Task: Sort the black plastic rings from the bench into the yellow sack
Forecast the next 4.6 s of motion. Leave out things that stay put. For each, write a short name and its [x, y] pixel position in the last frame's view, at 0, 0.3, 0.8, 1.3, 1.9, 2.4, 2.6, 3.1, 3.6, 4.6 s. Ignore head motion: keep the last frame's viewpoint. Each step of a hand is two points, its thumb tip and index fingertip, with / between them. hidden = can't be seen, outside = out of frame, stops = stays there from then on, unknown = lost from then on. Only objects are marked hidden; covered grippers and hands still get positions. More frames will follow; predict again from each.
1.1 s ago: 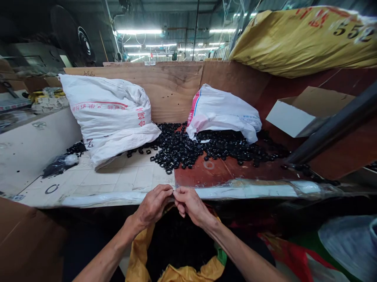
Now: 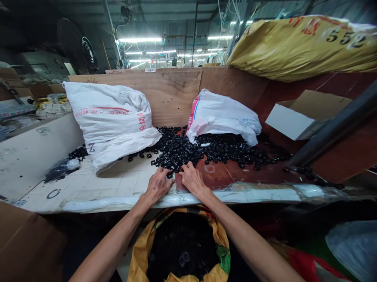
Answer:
black plastic ring: hidden [171, 174] [172, 172] [175, 175] [174, 176] [173, 177] [174, 177] [171, 188] hidden hidden
left hand: [172, 179]/[171, 173] [171, 177]/[170, 179] [171, 175]/[171, 171] [175, 179]/[174, 175] [174, 179]/[174, 175] [174, 180]/[174, 175] [174, 181]/[174, 176] [171, 192]/[172, 187] [170, 187]/[171, 180] [171, 180]/[170, 175]
right hand: [183, 171]/[182, 169] [179, 173]/[180, 173] [178, 175]/[177, 171] [176, 174]/[176, 179] [177, 176]/[181, 187] [177, 176]/[176, 180] [176, 179]/[175, 180] [174, 188]/[173, 188] [188, 177]/[188, 175] [175, 179]/[173, 176]

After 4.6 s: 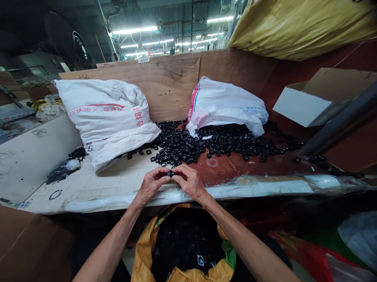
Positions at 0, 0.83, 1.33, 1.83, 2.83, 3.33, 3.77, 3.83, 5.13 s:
black plastic ring: [171, 173] [168, 175] [167, 176] [167, 176] [179, 199] [175, 192] [175, 190] [176, 191] hidden
left hand: [170, 178]/[169, 172] [168, 180]/[168, 177] [165, 181]/[166, 176] [167, 181]/[168, 177] [172, 206]/[180, 199] [170, 198]/[175, 193] [173, 195]/[175, 190] [174, 196]/[176, 192] [173, 177]/[171, 172]

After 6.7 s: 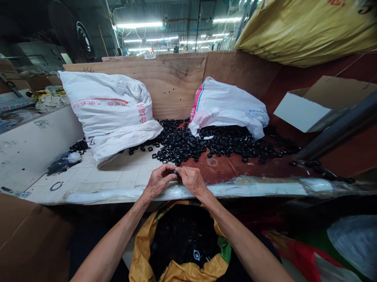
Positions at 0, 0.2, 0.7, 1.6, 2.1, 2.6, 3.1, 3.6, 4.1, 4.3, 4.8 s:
black plastic ring: [176, 172] [174, 170] [175, 169] [175, 181] hidden hidden hidden hidden hidden hidden hidden
left hand: [177, 175]/[176, 170] [176, 174]/[174, 169] [175, 174]/[174, 169] [175, 186]/[174, 180] [171, 207]/[180, 203] unknown
right hand: [178, 169]/[179, 177] [177, 172]/[181, 181] [178, 172]/[179, 177] [178, 183]/[176, 183] [176, 197]/[177, 197] [179, 181]/[180, 174] [181, 170]/[181, 166] [184, 175]/[184, 174] [180, 176]/[178, 172] [178, 177]/[176, 173] [174, 178]/[170, 175]

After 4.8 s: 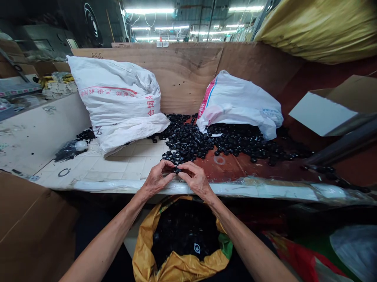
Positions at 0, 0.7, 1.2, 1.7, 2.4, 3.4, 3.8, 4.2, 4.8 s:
black plastic ring: [177, 170] [176, 170] [174, 170] [174, 169] [173, 170] [174, 170] [176, 180] [176, 185] [177, 191]
left hand: [174, 174]/[173, 168] [174, 175]/[176, 171] [175, 174]/[175, 171] [174, 173]/[174, 170] [174, 173]/[174, 170] [173, 173]/[174, 169] [174, 184]/[174, 180] [174, 190]/[174, 185] [173, 195]/[178, 189]
right hand: [180, 173]/[177, 170] [179, 172]/[176, 171] [178, 172]/[175, 169] [177, 171]/[174, 167] [178, 172]/[174, 169] [178, 172]/[177, 176] [180, 183]/[177, 181] [179, 188]/[176, 187] [180, 185]/[181, 195]

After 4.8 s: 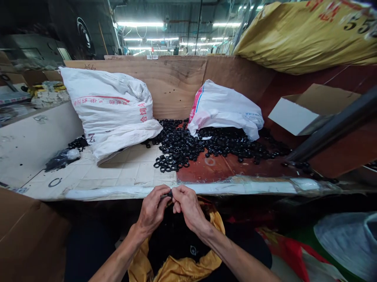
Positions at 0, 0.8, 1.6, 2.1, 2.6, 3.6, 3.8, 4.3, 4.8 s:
black plastic ring: [170, 193] [176, 187] hidden hidden hidden hidden hidden hidden hidden
left hand: [166, 198]/[170, 192] [175, 193]/[174, 186] [162, 183]/[158, 177] [162, 178]/[156, 170] [169, 178]/[159, 166] [175, 179]/[175, 174] stops
right hand: [172, 187]/[174, 196] [181, 188]/[179, 189] [241, 153]/[251, 149] [222, 146]/[230, 141] [195, 147]/[203, 143] [184, 177]/[180, 175] [184, 178]/[183, 178] [177, 176]/[175, 174] [178, 177]/[175, 175]

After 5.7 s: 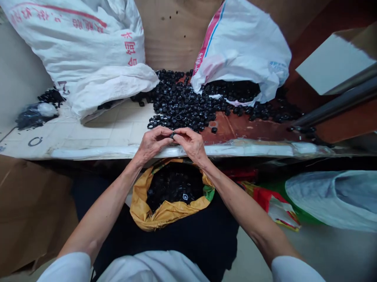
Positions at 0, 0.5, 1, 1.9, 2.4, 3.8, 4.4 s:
black plastic ring: [173, 136] [171, 135] [170, 134] [171, 136] [172, 158] hidden hidden
left hand: [173, 140]/[172, 134] [171, 140]/[171, 135] [170, 139]/[170, 135] [170, 141]/[170, 137] [171, 163]/[172, 159] [167, 182]/[176, 178] [171, 194]/[178, 192]
right hand: [174, 135]/[175, 134] [175, 138]/[173, 136] [172, 137]/[172, 135] [173, 141]/[173, 141] [174, 159]/[174, 162] [175, 172]/[175, 179] [176, 180]/[177, 185]

